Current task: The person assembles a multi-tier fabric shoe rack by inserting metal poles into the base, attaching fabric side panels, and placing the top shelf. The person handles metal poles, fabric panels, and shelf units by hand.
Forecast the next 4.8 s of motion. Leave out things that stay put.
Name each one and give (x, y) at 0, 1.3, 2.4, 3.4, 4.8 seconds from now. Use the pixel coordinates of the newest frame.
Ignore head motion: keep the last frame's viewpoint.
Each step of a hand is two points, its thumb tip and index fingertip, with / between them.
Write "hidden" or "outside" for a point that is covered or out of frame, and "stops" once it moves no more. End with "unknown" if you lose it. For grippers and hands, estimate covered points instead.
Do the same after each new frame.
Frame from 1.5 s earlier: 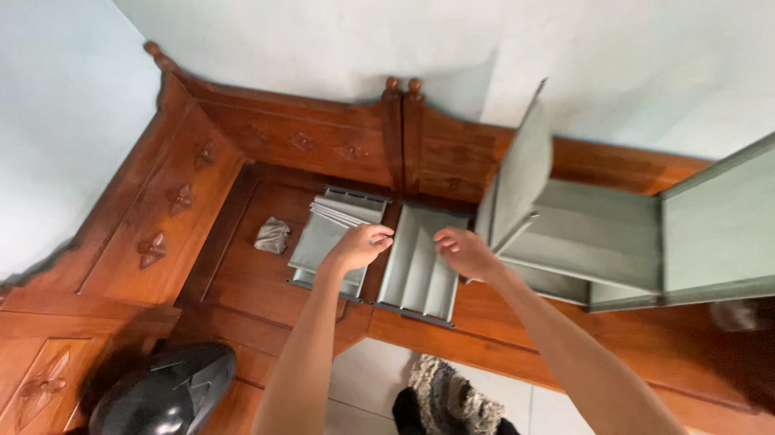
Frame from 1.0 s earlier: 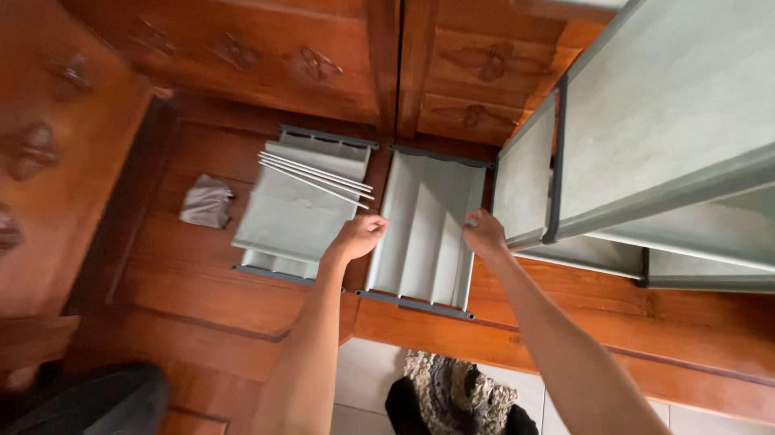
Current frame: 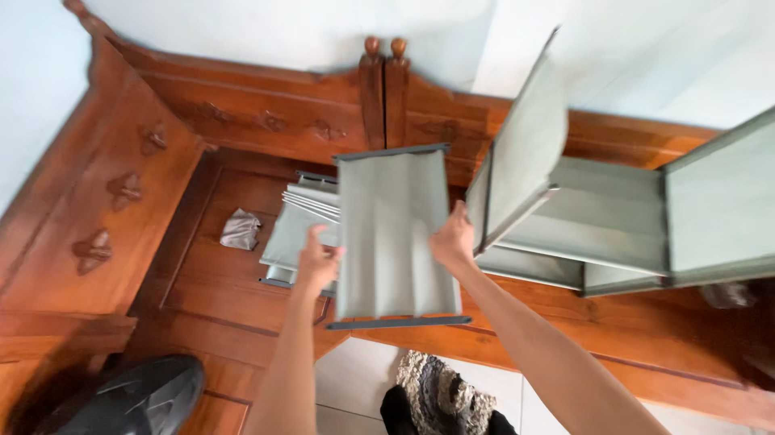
gray fabric shelf with dark end brackets: (396, 237) (702, 184) (724, 158) (700, 154) (693, 156)
left hand: (338, 254)/(327, 235) (619, 61)/(656, 60) (572, 35)/(575, 54) (564, 40)/(562, 53) (562, 45)/(560, 63)
right hand: (440, 228)/(460, 192) outside outside outside outside

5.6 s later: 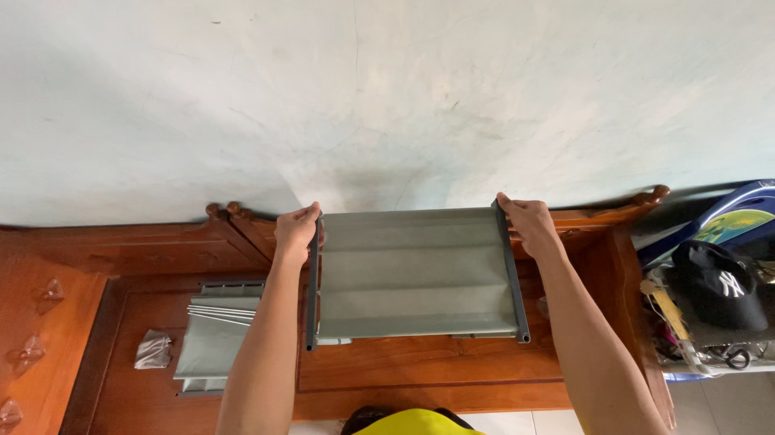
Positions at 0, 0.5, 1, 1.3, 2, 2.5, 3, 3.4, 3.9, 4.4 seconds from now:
left hand: (318, 204)/(321, 212) (320, 207)/(320, 215) (322, 208)/(322, 216) (322, 209)/(323, 218) (318, 212)/(316, 220) (320, 250)/(289, 243) (328, 325)/(320, 305) (317, 328)/(320, 290) (307, 320)/(310, 291) (315, 321)/(308, 290)
right hand: (498, 195)/(496, 209) (496, 197)/(492, 202) (499, 204)/(496, 211) (499, 204)/(495, 209) (490, 207)/(496, 216) (494, 198)/(489, 204) (513, 281)/(517, 282) (511, 319)/(506, 304) (511, 328)/(514, 296) (524, 323)/(523, 291)

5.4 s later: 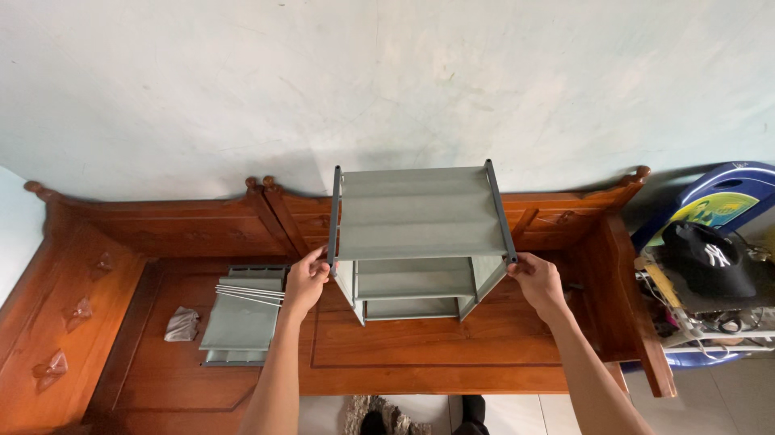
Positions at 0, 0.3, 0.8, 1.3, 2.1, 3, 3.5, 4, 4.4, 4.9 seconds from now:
left hand: (332, 259)/(330, 246) (331, 255)/(330, 252) (334, 257)/(331, 253) (332, 263)/(335, 255) (337, 263)/(325, 254) (334, 245)/(316, 223) (334, 222)/(329, 217) (337, 224)/(330, 207) stops
right hand: (510, 268)/(506, 263) (513, 270)/(505, 257) (514, 264)/(508, 256) (514, 256)/(504, 259) (513, 260)/(511, 267) (507, 234)/(513, 231) (499, 220)/(503, 242) (497, 220)/(503, 235) (498, 220)/(510, 205) (496, 219)/(499, 204)

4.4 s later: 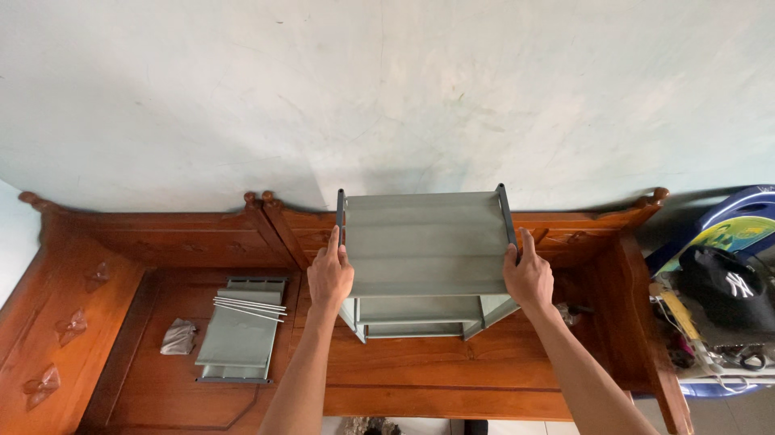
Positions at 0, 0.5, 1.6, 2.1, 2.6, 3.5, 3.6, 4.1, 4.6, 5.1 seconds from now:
left hand: (342, 248)/(334, 228) (341, 247)/(334, 228) (340, 252)/(334, 232) (343, 245)/(337, 236) (343, 240)/(341, 238) (346, 241)/(341, 247) (347, 243)/(342, 244) (342, 217)/(335, 210) (339, 205)/(338, 220) (339, 201)/(337, 221)
right hand: (511, 246)/(525, 229) (510, 246)/(513, 229) (504, 239)/(512, 229) (508, 241)/(515, 229) (515, 241)/(517, 223) (510, 242)/(515, 227) (510, 243)/(515, 228) (500, 203)/(504, 185) (504, 208)/(493, 188) (506, 207)/(495, 193)

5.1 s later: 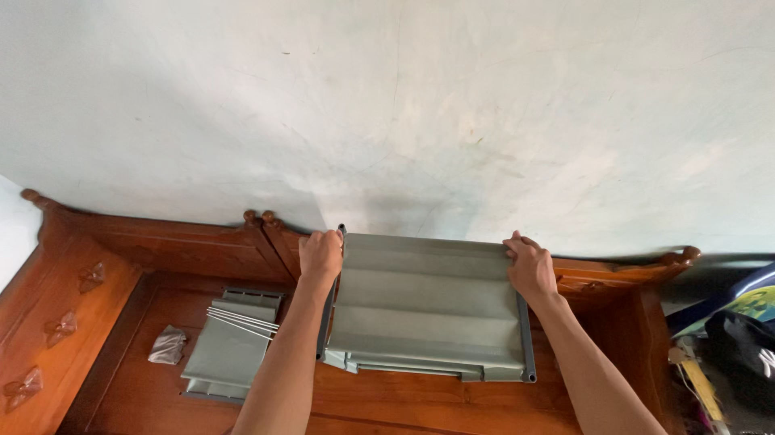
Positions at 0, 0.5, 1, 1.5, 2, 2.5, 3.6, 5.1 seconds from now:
gray fabric shelf with dark end brackets: (425, 301) (404, 339) stops
thin metal pole: (243, 317) (243, 317) (243, 317) (243, 317) (243, 317) (245, 312) (207, 317) (561, 229)
left hand: (339, 233)/(335, 253) (324, 255)/(318, 233) (141, 361)/(151, 359) (128, 403)/(140, 395) (185, 375)/(194, 370) (225, 374)/(232, 371) (186, 365)/(185, 350) (498, 250)/(502, 229)
right hand: (518, 259)/(507, 242) (490, 227)/(481, 208) (202, 308)/(201, 294) (200, 344)/(207, 342) (252, 322)/(255, 321) (280, 318)/(285, 315) (230, 300)/(233, 301) (515, 267)/(517, 264)

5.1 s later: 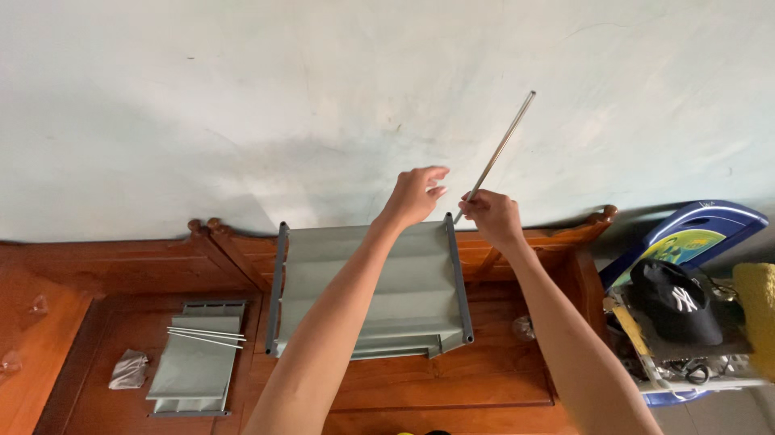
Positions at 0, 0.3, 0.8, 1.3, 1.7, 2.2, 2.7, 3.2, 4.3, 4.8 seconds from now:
thin metal pole: (494, 157) (475, 158) (463, 165) (462, 167) (463, 170) (457, 158) (457, 158) hidden hidden hidden
thin metal pole: (207, 332) (207, 332) (207, 332) (207, 332) (207, 332) (207, 332) (207, 332) (207, 332) (211, 333) (186, 330)
left hand: (444, 189)/(447, 171) (427, 219)/(433, 204) (464, 170)/(472, 166) (453, 177)/(466, 177) (453, 179)/(467, 179) (439, 184)/(426, 160) (143, 277)/(146, 265) outside/(16, 417) (190, 388)/(195, 382) (166, 387)/(171, 381)
right hand: (463, 205)/(465, 203) (452, 201)/(453, 197) (444, 206)/(455, 215) (442, 209)/(451, 209) (444, 211)/(452, 208) (438, 219)/(463, 225) (216, 260)/(243, 264) (44, 383)/(73, 372) (248, 328)/(256, 326) (213, 316)/(219, 319)

